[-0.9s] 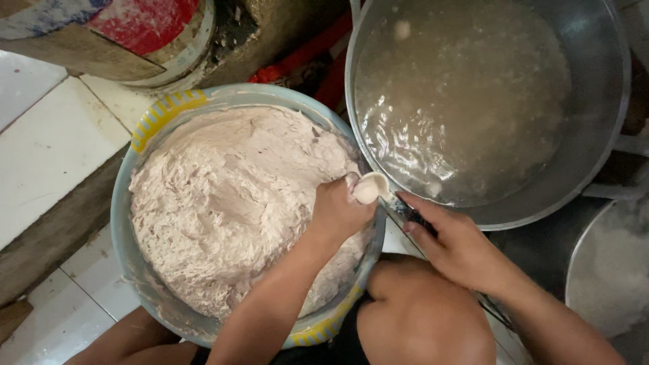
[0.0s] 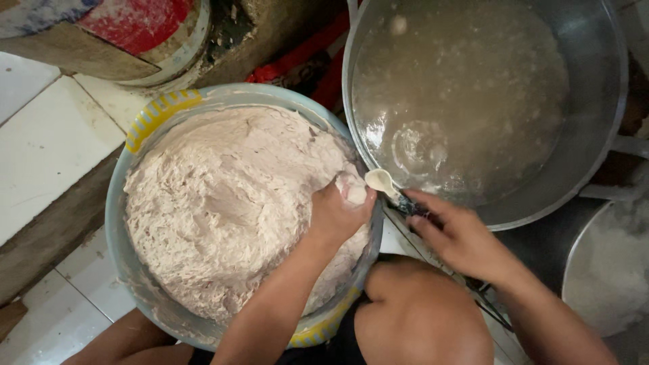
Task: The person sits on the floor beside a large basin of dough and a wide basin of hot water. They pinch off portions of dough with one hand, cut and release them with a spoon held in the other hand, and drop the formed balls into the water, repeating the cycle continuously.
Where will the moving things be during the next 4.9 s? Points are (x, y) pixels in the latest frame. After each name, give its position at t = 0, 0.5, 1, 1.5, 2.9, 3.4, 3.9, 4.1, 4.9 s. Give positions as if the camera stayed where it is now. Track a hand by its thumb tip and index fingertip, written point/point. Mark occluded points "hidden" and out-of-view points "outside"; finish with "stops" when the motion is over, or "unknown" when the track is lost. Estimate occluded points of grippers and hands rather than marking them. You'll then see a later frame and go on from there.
small spoon with black handle: (400, 198) (405, 191) (462, 145) (396, 206) (441, 184) (399, 211) (426, 179) (447, 161) (402, 203)
pale dough ball: (355, 193) (386, 172) hidden hidden hidden hidden hidden hidden hidden
pale dough ball: hidden hidden hidden hidden hidden (370, 199) (410, 158) hidden hidden
left hand: (373, 188)/(356, 187) (367, 192)/(350, 165) (374, 188)/(356, 175) (375, 190)/(366, 187) (382, 200)/(362, 185) (381, 198)/(369, 193) (369, 205)/(330, 183) (369, 204)/(331, 179) (380, 194)/(369, 186)
right hand: (415, 219)/(408, 192) (424, 210)/(411, 187) (467, 164)/(473, 143) (414, 226)/(406, 204) (454, 208)/(451, 185) (420, 234)/(407, 209) (438, 196)/(427, 182) (450, 179)/(455, 156) (420, 226)/(410, 203)

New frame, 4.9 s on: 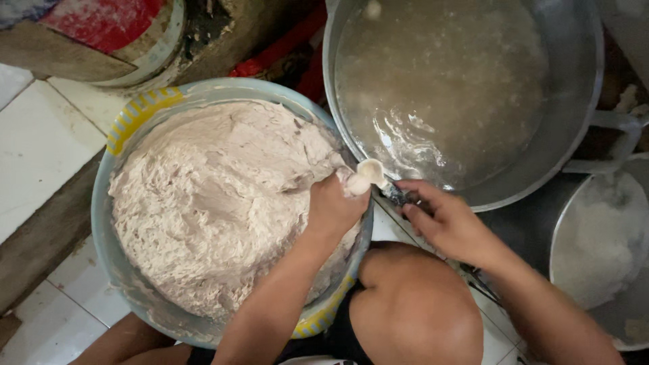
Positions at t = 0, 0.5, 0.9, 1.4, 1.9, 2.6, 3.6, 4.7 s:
small spoon with black handle: (390, 190) (428, 169) (389, 198) (430, 174) (392, 201) (443, 143) (391, 205) (425, 177)
pale dough ball: (357, 184) (403, 156) hidden hidden hidden hidden hidden hidden
pale dough ball: hidden hidden (360, 187) (406, 158) hidden hidden hidden hidden
left hand: (368, 182)/(357, 175) (370, 186)/(348, 175) (370, 188)/(359, 184) (371, 190)/(352, 177) (372, 192)/(360, 186) (356, 192)/(332, 178) (365, 190)/(355, 187) (371, 195)/(350, 182)
right hand: (409, 211)/(398, 189) (439, 187)/(436, 161) (407, 215)/(394, 191) (438, 193)/(433, 167) (408, 219)/(394, 193) (446, 158)/(448, 132) (413, 215)/(397, 199) (438, 197)/(431, 173)

